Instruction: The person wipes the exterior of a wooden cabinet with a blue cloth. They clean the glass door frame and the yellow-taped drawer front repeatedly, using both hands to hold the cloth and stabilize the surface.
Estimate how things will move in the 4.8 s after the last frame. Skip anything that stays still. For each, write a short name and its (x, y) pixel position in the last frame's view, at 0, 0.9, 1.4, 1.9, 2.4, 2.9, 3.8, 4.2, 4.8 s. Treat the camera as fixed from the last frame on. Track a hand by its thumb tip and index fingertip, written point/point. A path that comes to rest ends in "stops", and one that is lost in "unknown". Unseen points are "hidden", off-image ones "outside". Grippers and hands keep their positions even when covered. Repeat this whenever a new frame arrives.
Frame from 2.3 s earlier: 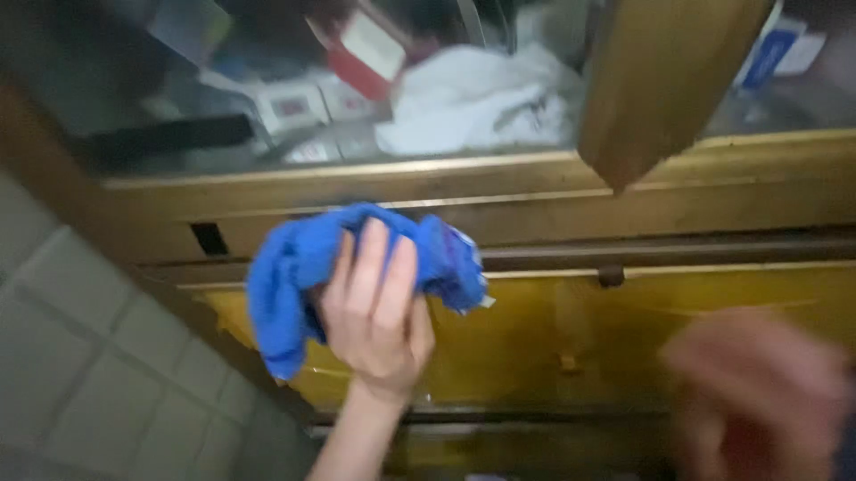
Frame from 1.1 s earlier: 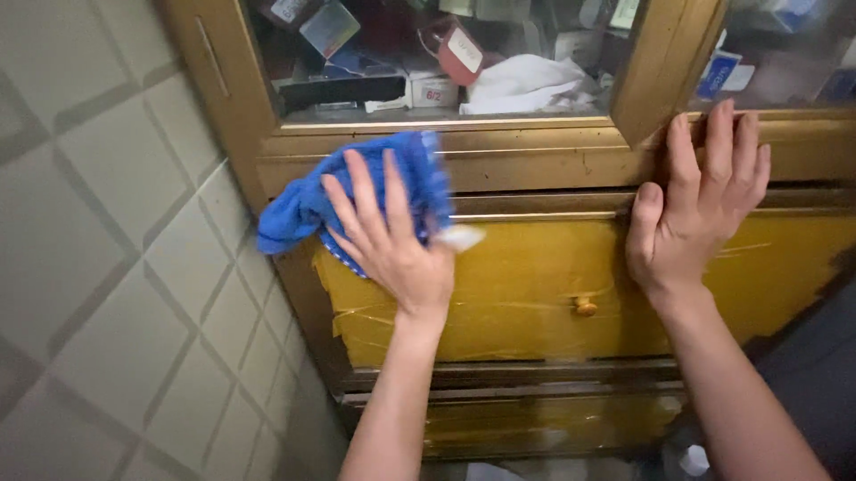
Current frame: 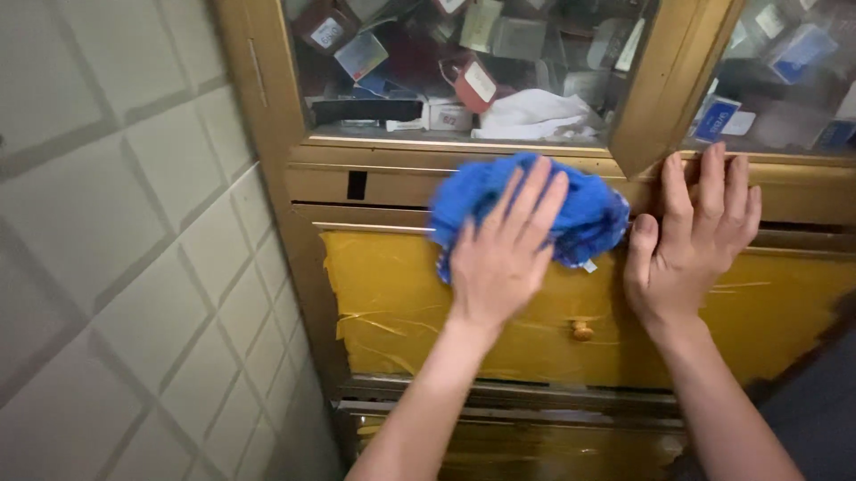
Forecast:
blue cloth: (526, 214) (311, 169) (304, 132) (312, 142) (314, 176) (303, 89) (319, 147) (484, 261) (765, 137)
left hand: (541, 234)/(548, 175) (380, 177)/(329, 138) (349, 149)/(299, 96) (329, 144)/(290, 92) (333, 175)/(298, 126) (331, 112)/(293, 47) (336, 177)/(314, 110) (458, 250)/(456, 218) (614, 216)/(611, 132)
right hand: (652, 215)/(671, 159) (651, 214)/(668, 157) (648, 215)/(668, 157) (645, 213)/(665, 156) (647, 212)/(668, 156) (650, 213)/(665, 159) (647, 217)/(672, 164) (621, 259)/(578, 212) (709, 181)/(769, 135)

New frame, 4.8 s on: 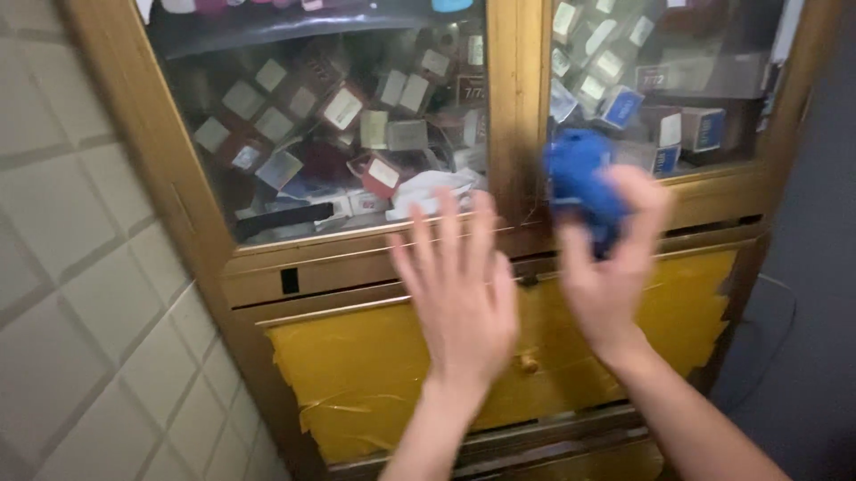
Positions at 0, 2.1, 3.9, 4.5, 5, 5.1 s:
blue cloth: (586, 184) (495, 29) (509, 59) (651, 204) (567, 219) (599, 215)
left hand: (504, 263)/(479, 201) (450, 253)/(445, 209) stops
right hand: (563, 222)/(586, 183) (535, 60)/(513, 32) (533, 62)/(523, 31) (657, 237)/(635, 199) (585, 244)/(551, 213) (614, 231)/(585, 210)

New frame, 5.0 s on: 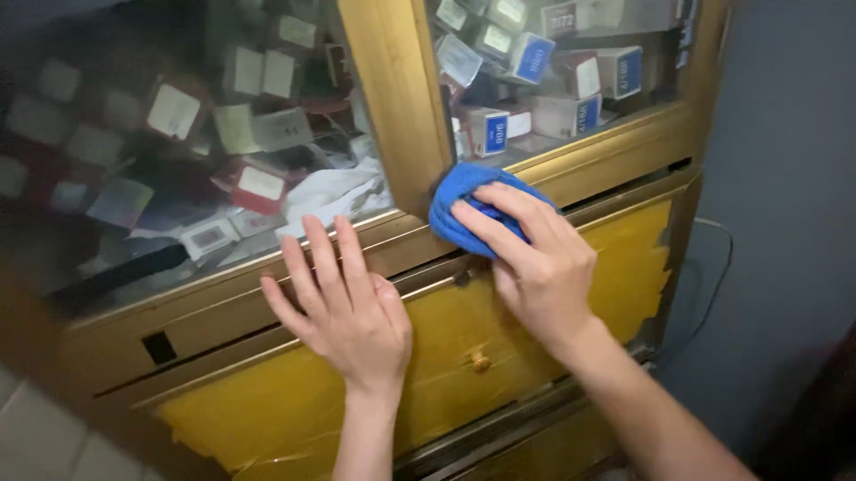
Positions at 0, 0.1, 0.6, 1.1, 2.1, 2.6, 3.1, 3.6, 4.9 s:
blue cloth: (484, 207) (520, 194) (521, 184) (660, 126) (653, 128) (562, 191) (476, 256) (603, 216) (603, 204)
left hand: (363, 273)/(342, 221) (359, 274)/(340, 222) (359, 276)/(338, 220) (360, 277)/(337, 220) (358, 270)/(335, 218) (354, 268)/(338, 216) (339, 277)/(335, 221) (342, 278)/(340, 224) (346, 269)/(333, 220)
right hand: (510, 231)/(464, 204) (540, 209)/(503, 192) (551, 219)/(518, 172) (668, 174)/(651, 113) (658, 177)/(655, 113) (589, 226)/(551, 194) (500, 285)/(455, 259) (604, 257)/(595, 208) (617, 251)/(601, 199)

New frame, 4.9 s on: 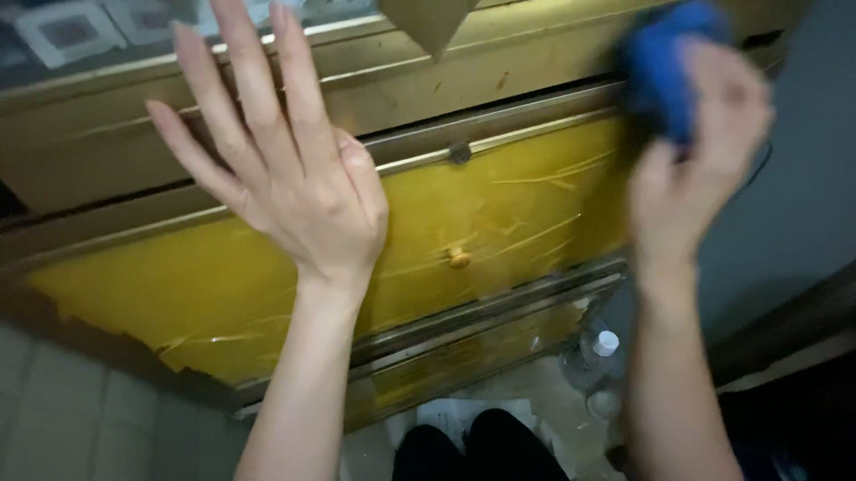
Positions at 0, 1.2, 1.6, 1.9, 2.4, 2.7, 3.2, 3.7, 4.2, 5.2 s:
blue cloth: (673, 69) (230, 173) (352, 143) (219, 167) (316, 158) (362, 150) (183, 183) (397, 223) (531, 190) (619, 205)
left hand: (297, 114)/(274, 22) outside outside outside outside outside outside outside (41, 276)/(34, 279) (464, 276)/(446, 264)
right hand: (662, 143)/(677, 59) (256, 218)/(144, 192) (375, 193)/(280, 166) (234, 214)/(136, 190) (310, 209)/(250, 194) (346, 234)/(308, 188) (211, 234)/(112, 231) (403, 255)/(361, 225) (508, 217)/(533, 183) (603, 242)/(623, 200)

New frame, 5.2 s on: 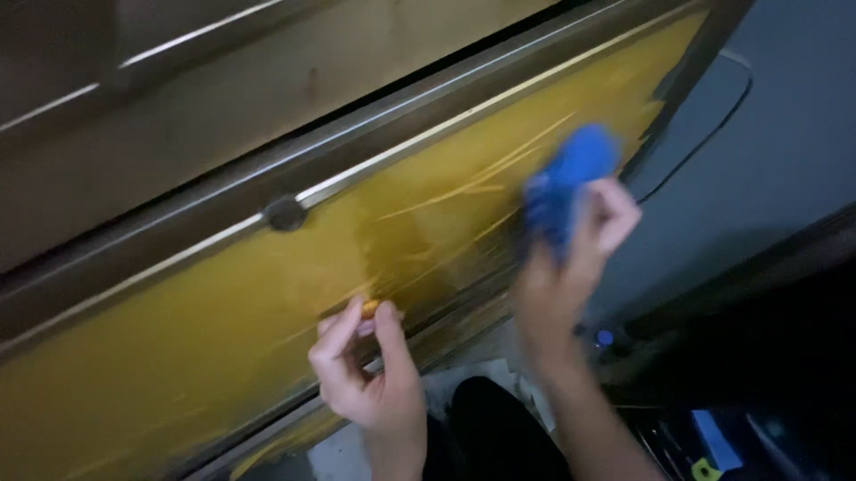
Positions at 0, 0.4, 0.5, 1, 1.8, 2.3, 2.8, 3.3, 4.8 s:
blue cloth: (568, 190) (629, 149) (598, 159) (645, 146) (603, 198) (618, 180) (594, 172) (507, 190) (231, 327)
left hand: (387, 313)/(359, 306) (382, 313)/(363, 307) (381, 317)/(364, 308) (381, 322)/(369, 304) (379, 318)/(362, 304) (384, 319)/(369, 303) (386, 321)/(372, 302) (382, 319)/(369, 297) (258, 333)/(247, 287)
right hand: (554, 237)/(572, 184) (586, 181)/(607, 173) (556, 213)/(578, 200) (608, 187)/(636, 154) (580, 223)/(608, 181) (585, 200)/(609, 167) (564, 205)/(589, 168) (503, 239)/(495, 203) (354, 323)/(345, 321)

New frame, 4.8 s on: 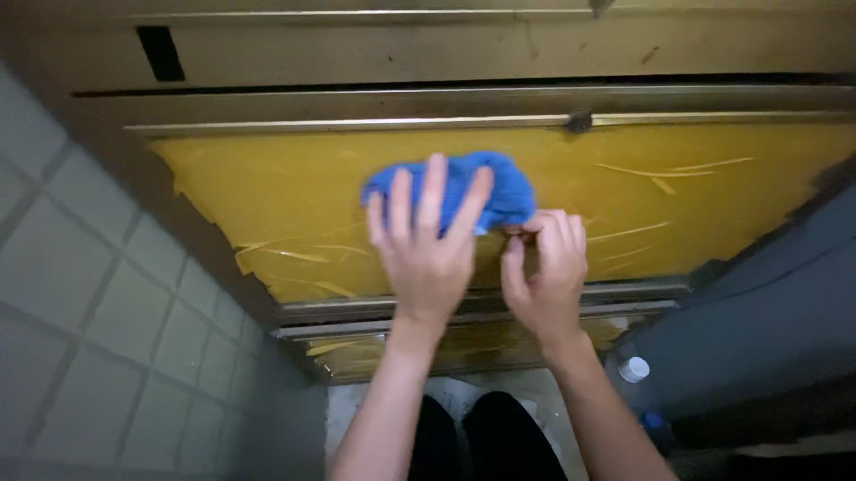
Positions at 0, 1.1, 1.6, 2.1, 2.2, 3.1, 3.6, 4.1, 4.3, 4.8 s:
blue cloth: (452, 194) (404, 164) (374, 168) (349, 179) (427, 189) (562, 1) (200, 8) (828, 97) outside outside
left hand: (467, 205)/(477, 173) (391, 186)/(396, 146) (361, 192)/(356, 156) (330, 201)/(317, 170) (407, 200)/(413, 168) (560, 22)/outside (209, 26)/outside (736, 133)/(767, 91) (566, 63)/outside (503, 41)/outside
right hand: (520, 235)/(513, 232) (577, 108)/(586, 86) (572, 102)/(579, 84) (581, 104)/(577, 83) (581, 104)/(581, 80) (591, 115)/(585, 83) (582, 117)/(578, 79) (803, 127)/outside (758, 72)/outside outside

